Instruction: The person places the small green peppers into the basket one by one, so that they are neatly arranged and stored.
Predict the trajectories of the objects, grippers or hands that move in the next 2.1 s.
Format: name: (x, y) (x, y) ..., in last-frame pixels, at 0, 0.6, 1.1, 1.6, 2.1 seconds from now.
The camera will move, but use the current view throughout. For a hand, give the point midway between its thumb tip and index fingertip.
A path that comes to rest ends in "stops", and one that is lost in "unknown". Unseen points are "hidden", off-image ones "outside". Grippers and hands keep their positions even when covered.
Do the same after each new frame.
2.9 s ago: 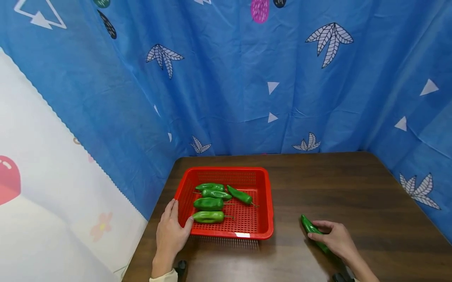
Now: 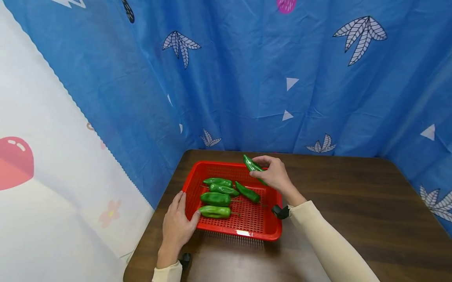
small green pepper: (256, 170) (242, 187) (243, 196) (243, 202) (243, 203)
right hand: (251, 168) (236, 184) (237, 195) (236, 201) (236, 200)

